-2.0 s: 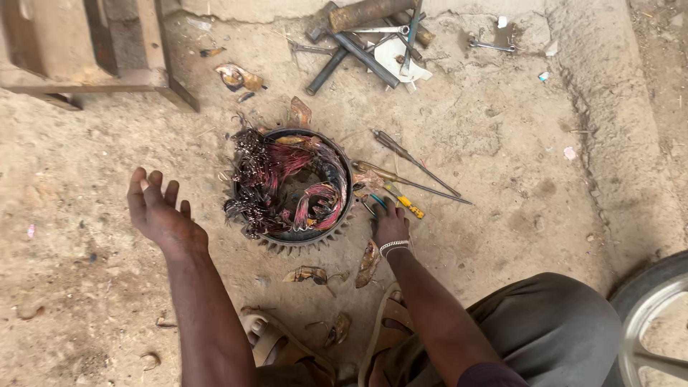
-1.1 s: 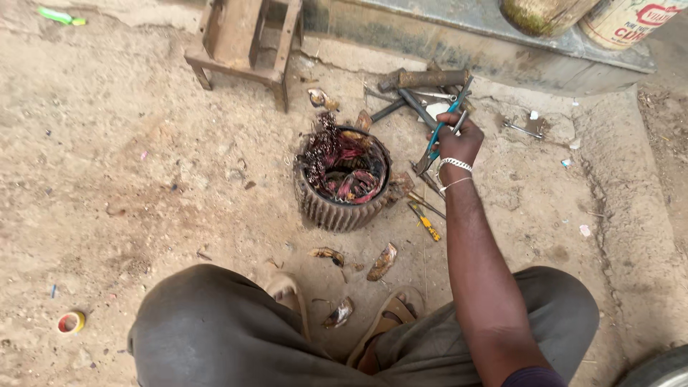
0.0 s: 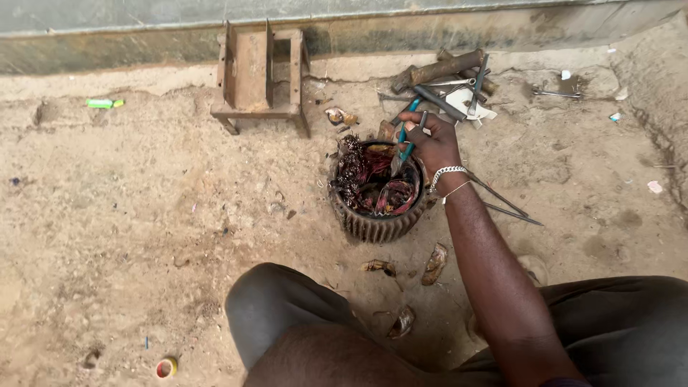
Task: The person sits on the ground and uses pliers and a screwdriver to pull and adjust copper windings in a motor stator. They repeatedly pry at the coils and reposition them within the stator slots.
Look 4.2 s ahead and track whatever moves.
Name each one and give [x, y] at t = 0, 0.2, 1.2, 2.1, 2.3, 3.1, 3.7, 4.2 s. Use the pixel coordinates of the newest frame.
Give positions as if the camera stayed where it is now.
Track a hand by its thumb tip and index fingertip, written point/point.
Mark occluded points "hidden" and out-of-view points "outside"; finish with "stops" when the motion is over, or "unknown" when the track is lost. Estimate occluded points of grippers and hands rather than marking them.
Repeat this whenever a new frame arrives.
teal-handled cutting pliers: [405, 140] [410, 207] [428, 158] [402, 167] [402, 169] [399, 153] [404, 155] [405, 156]
left hand: [230, 234]/[215, 197] [258, 178]/[242, 147] [422, 154]/[424, 150] [403, 154]/[400, 137] [402, 156]/[399, 141] [428, 183]/[399, 134] [425, 176]/[404, 135] [427, 173]/[412, 141]
right hand: [402, 145]/[397, 140] [401, 180]/[396, 174] [430, 159]/[428, 161] [419, 171]/[419, 177] [412, 171]/[413, 177] [390, 171]/[409, 141] [398, 171]/[404, 158] [397, 170]/[400, 164]

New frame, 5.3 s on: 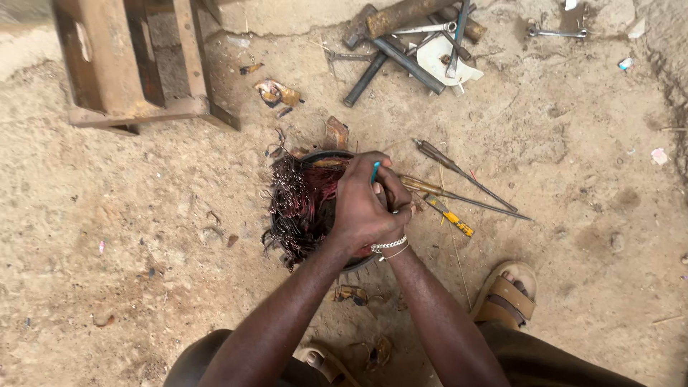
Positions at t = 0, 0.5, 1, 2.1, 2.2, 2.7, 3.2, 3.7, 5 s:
teal-handled cutting pliers: [376, 177] [367, 164] [359, 168] [430, 207] [445, 214] [432, 209] [408, 198] [415, 193] [403, 172]
left hand: [403, 208]/[383, 160] [393, 190]/[376, 154] [395, 208]/[363, 128] [351, 210]/[353, 195] [351, 208]/[353, 195] [345, 208]/[348, 200] [343, 206]/[354, 189] [413, 178]/[418, 161] [425, 226]/[404, 152]
right hand: [367, 186]/[366, 171] [354, 180]/[352, 168] [341, 180]/[351, 151] [466, 151]/[456, 163] [481, 161]/[477, 168] [460, 168]/[469, 175] [416, 179]/[422, 173] [419, 208]/[420, 178] [398, 177]/[391, 159]

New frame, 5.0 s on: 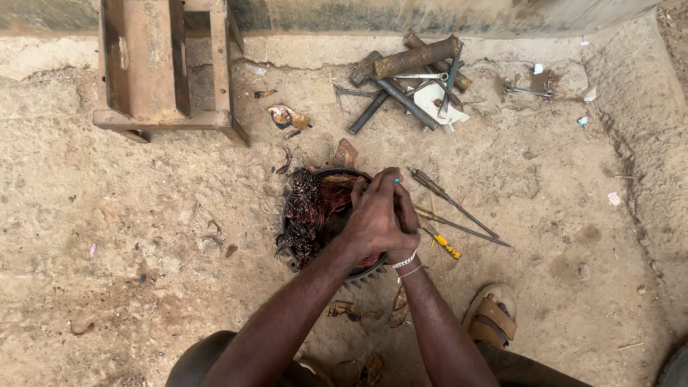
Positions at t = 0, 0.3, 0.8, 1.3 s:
teal-handled cutting pliers: [394, 193] [390, 197] [391, 214] [446, 215]
left hand: [413, 239]/[396, 176] [404, 233]/[394, 183] [404, 225]/[398, 199] [360, 232]/[363, 216]
right hand: [390, 199]/[383, 186] [373, 206]/[380, 195] [386, 208]/[376, 210] [450, 191]/[466, 203]

